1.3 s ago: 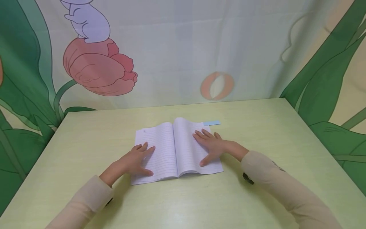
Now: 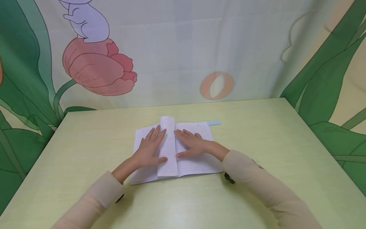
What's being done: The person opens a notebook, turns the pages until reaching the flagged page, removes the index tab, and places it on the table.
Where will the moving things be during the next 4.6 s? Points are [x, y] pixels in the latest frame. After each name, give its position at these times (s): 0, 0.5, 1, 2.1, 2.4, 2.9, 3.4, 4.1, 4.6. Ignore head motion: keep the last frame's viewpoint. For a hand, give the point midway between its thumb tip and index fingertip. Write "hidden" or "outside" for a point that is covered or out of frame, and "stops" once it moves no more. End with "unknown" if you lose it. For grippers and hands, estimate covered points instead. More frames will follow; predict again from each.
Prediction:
left hand: [168, 141] [164, 146] [155, 153] [155, 155] [155, 155] [155, 154] [151, 136] [147, 135] [145, 140]

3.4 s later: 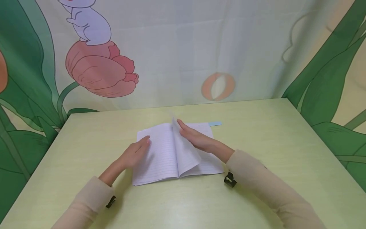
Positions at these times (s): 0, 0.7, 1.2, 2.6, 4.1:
left hand: [152, 136] [148, 136] [147, 141] stops
right hand: [179, 124] [165, 140] [182, 140] [203, 128] [196, 120]

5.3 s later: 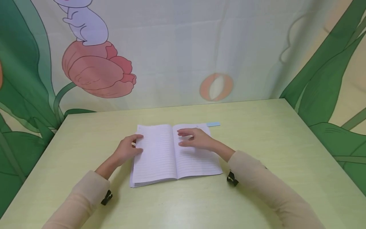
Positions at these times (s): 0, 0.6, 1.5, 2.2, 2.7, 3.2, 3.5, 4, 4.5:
left hand: [146, 140] [149, 145] [150, 149] [146, 139] [140, 131] [154, 150] [154, 150] unknown
right hand: [179, 135] [197, 135] [196, 134] [182, 128] [169, 149] [171, 151] [183, 143] [197, 137] [191, 138]

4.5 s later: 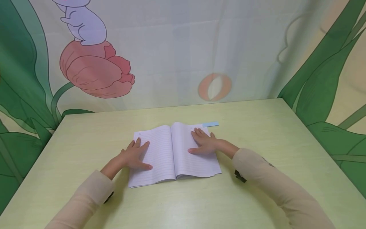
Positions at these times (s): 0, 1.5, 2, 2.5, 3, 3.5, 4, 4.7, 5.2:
right hand: [190, 138] [166, 148] [169, 146] [169, 149] [173, 146] [193, 138] [194, 139] unknown

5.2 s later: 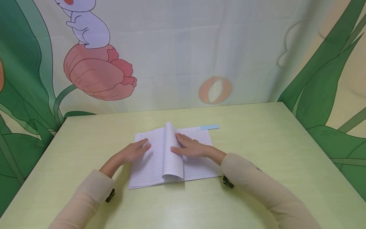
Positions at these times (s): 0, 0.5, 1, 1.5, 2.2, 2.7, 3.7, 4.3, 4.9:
left hand: [152, 139] [147, 132] [149, 138] [151, 151] [151, 154] [152, 154] [159, 157] unknown
right hand: [175, 138] [164, 148] [164, 155] [164, 156] [189, 144] [204, 126] [206, 127] stops

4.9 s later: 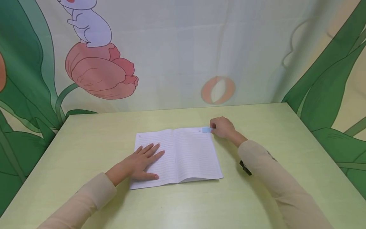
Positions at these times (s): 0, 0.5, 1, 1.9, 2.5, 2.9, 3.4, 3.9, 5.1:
light blue index tab: [208, 130] [209, 128] [213, 127] [211, 126] [210, 125] [210, 125] [206, 123] [205, 123] [219, 126]
right hand: [210, 129] [210, 126] [211, 129] [212, 125] [212, 123] [211, 124] [204, 124] [206, 123] [220, 125]

